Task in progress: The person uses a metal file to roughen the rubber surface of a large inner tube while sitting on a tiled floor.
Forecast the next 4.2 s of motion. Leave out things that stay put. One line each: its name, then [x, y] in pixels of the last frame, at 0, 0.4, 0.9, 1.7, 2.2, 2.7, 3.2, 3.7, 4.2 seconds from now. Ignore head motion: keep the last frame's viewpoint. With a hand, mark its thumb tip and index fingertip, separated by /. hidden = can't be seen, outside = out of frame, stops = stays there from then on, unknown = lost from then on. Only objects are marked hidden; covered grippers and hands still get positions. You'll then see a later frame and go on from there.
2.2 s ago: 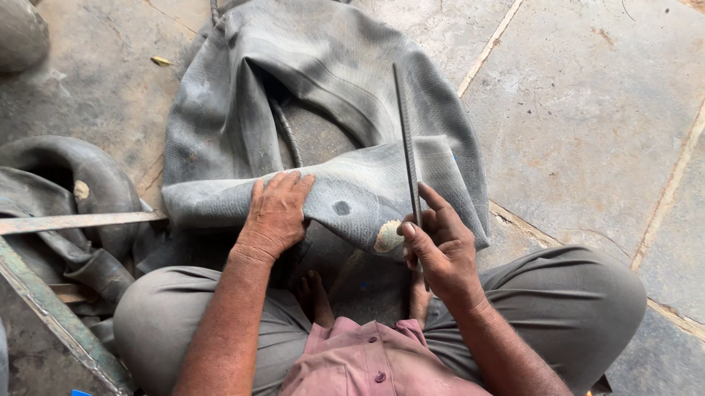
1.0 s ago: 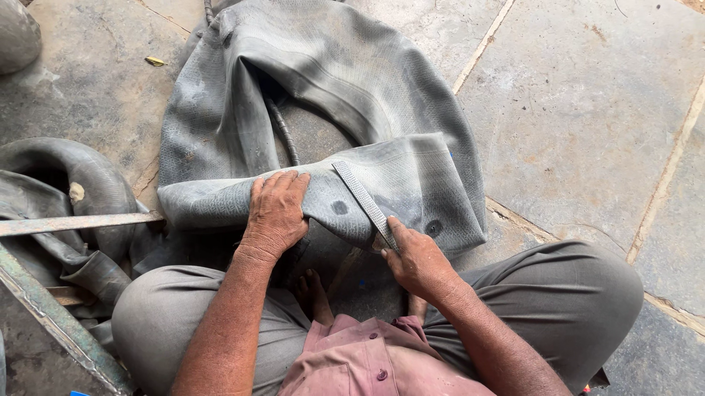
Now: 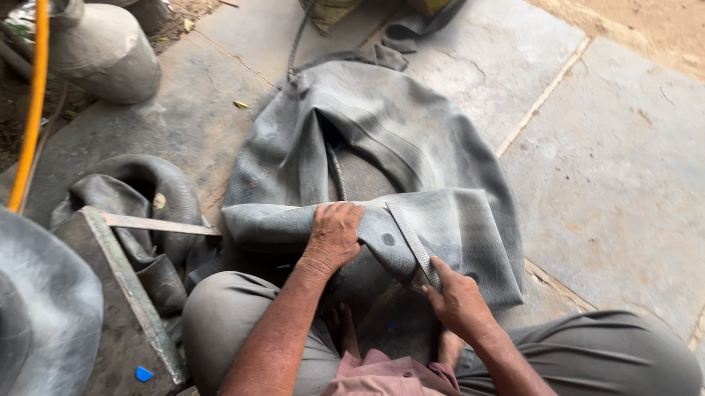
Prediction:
metal file: [415, 247] [433, 242] [441, 243] [414, 253] [414, 254] [414, 256] [419, 254] stops
large deflated gray inner tube: [372, 192] [371, 191] [343, 188] [333, 192] [346, 190] [356, 187] [364, 193] stops
left hand: [347, 231]/[361, 208] [355, 217]/[363, 212] [325, 186]/[338, 172] [324, 200]/[339, 194] [331, 212]/[342, 190] [332, 219]/[343, 194] [330, 224]/[341, 199] stops
right hand: [426, 289]/[437, 256] [441, 282]/[453, 254] [435, 284]/[453, 257] [405, 287]/[425, 257] [401, 288]/[423, 253] [402, 288]/[422, 254] [414, 289]/[426, 264] [412, 287]/[427, 259] [412, 286]/[427, 258]

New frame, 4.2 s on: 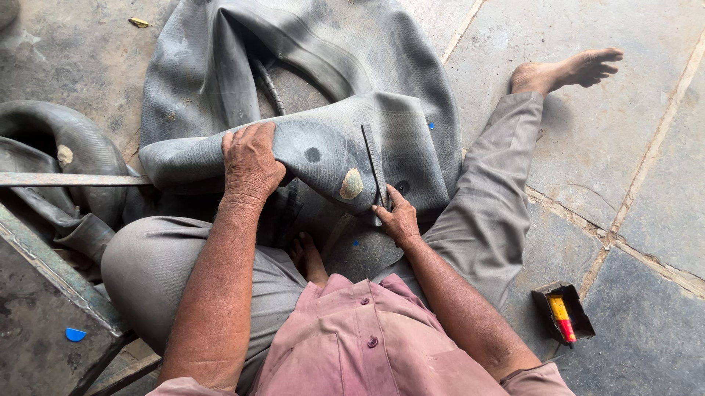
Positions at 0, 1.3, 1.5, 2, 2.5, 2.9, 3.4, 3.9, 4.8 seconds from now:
metal file: [374, 167] [387, 159] [372, 142] [340, 152] [344, 154] [345, 156] [340, 153] [347, 155] [337, 154]
left hand: [270, 148]/[273, 113] [277, 144]/[281, 127] [281, 144]/[282, 127] [281, 143]/[282, 128] [275, 152]/[281, 132] [269, 154]/[277, 127] stops
right hand: [366, 202]/[380, 172] [375, 186]/[386, 168] [367, 178]/[381, 148] [354, 178]/[355, 153] [360, 185]/[363, 163] [362, 188]/[369, 165] [354, 191]/[360, 166] [357, 197]/[365, 171] [350, 196]/[348, 168]

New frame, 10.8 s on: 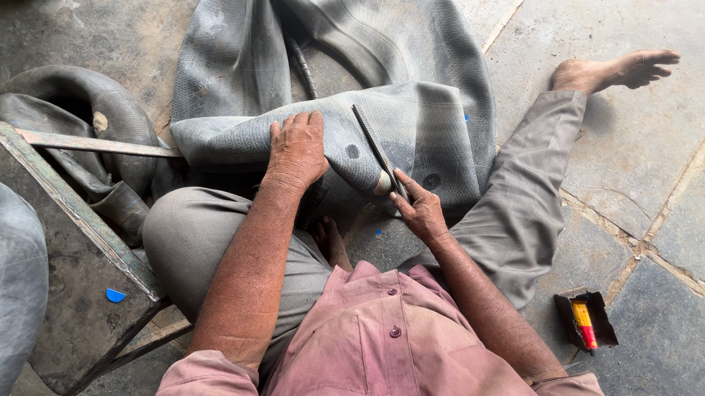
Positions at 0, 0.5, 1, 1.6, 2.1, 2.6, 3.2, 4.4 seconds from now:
metal file: [377, 150] [377, 152] [376, 151] [376, 152] [376, 152] [388, 133] [379, 153] [383, 137]
left hand: [317, 149]/[318, 109] [319, 151]/[318, 109] [318, 149]/[319, 108] [319, 149]/[319, 108] [319, 149]/[331, 107] [317, 147]/[330, 110] [312, 151]/[328, 112] [344, 140]/[318, 115]
right hand: [383, 189]/[390, 160] [384, 191]/[390, 161] [383, 189]/[389, 158] [385, 190]/[390, 159] [386, 191]/[391, 160] [394, 180]/[403, 150] [386, 189]/[392, 159] [377, 177]/[388, 152]

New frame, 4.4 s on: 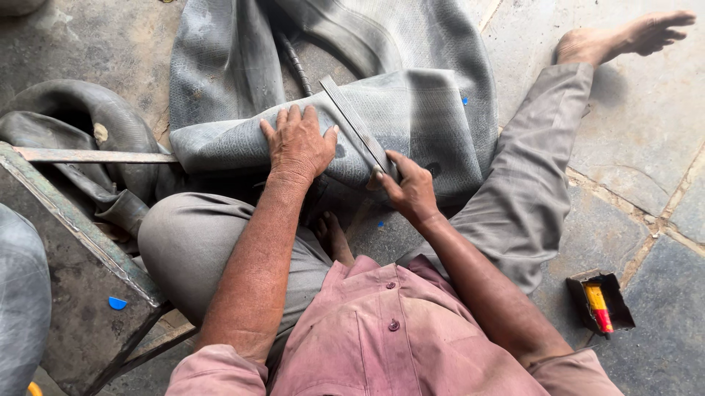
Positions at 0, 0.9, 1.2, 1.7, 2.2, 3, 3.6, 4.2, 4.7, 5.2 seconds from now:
metal file: [356, 130] [214, 137] [122, 174] [122, 174] [122, 174] [263, 154] [226, 186] [151, 272] [154, 265] [214, 240]
left hand: [338, 131]/[311, 108] [340, 131]/[324, 112] [348, 142]/[328, 111] [348, 127]/[324, 81] [348, 122]/[324, 106] [430, 176]/[416, 141] [374, 156]/[363, 156] [404, 156]/[391, 149] [403, 163]/[393, 154] [355, 160]/[351, 166]
right hand: [373, 167]/[383, 141] [321, 134]/[326, 100] [279, 194]/[272, 162] [284, 131]/[284, 101] [378, 136]/[379, 116] [365, 129]/[366, 117] [367, 130]/[380, 113] [371, 147]/[381, 138] [362, 137]/[376, 135] [373, 143]/[392, 129]

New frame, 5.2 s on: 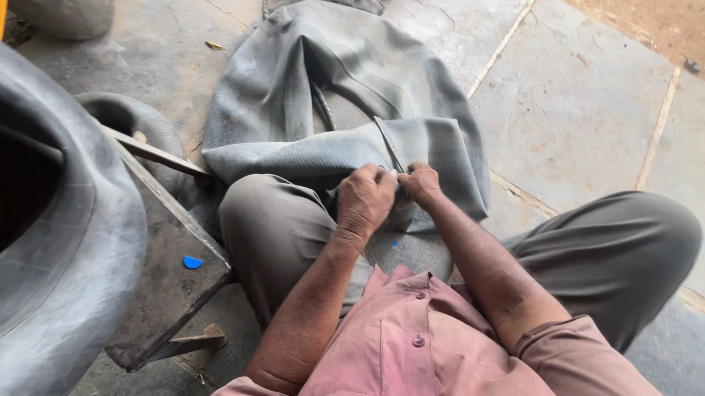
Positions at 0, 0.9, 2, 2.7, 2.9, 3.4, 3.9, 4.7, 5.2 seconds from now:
metal file: [390, 147] hidden [563, 44] [516, 74] [488, 85] [419, 143] [412, 140] [418, 167] [417, 164]
large deflated gray inner tube: [347, 124] [348, 135] [343, 135] [333, 140] [336, 144] [350, 142] [343, 150] stops
left hand: [393, 172]/[384, 180] [382, 199]/[355, 202] [377, 157]/[375, 171] [386, 165]/[369, 178] [384, 162]/[380, 168] [389, 163]/[385, 164] [390, 171]/[388, 177] [397, 174]/[394, 174] [401, 174]/[400, 174]
right hand: [393, 170]/[407, 162] [553, 40]/[555, 54] [552, 96]/[543, 89] [515, 118]/[509, 111] [483, 140]/[484, 124] [433, 183]/[434, 171] [438, 192]/[432, 179] [456, 230]/[447, 204] [456, 226]/[448, 200]

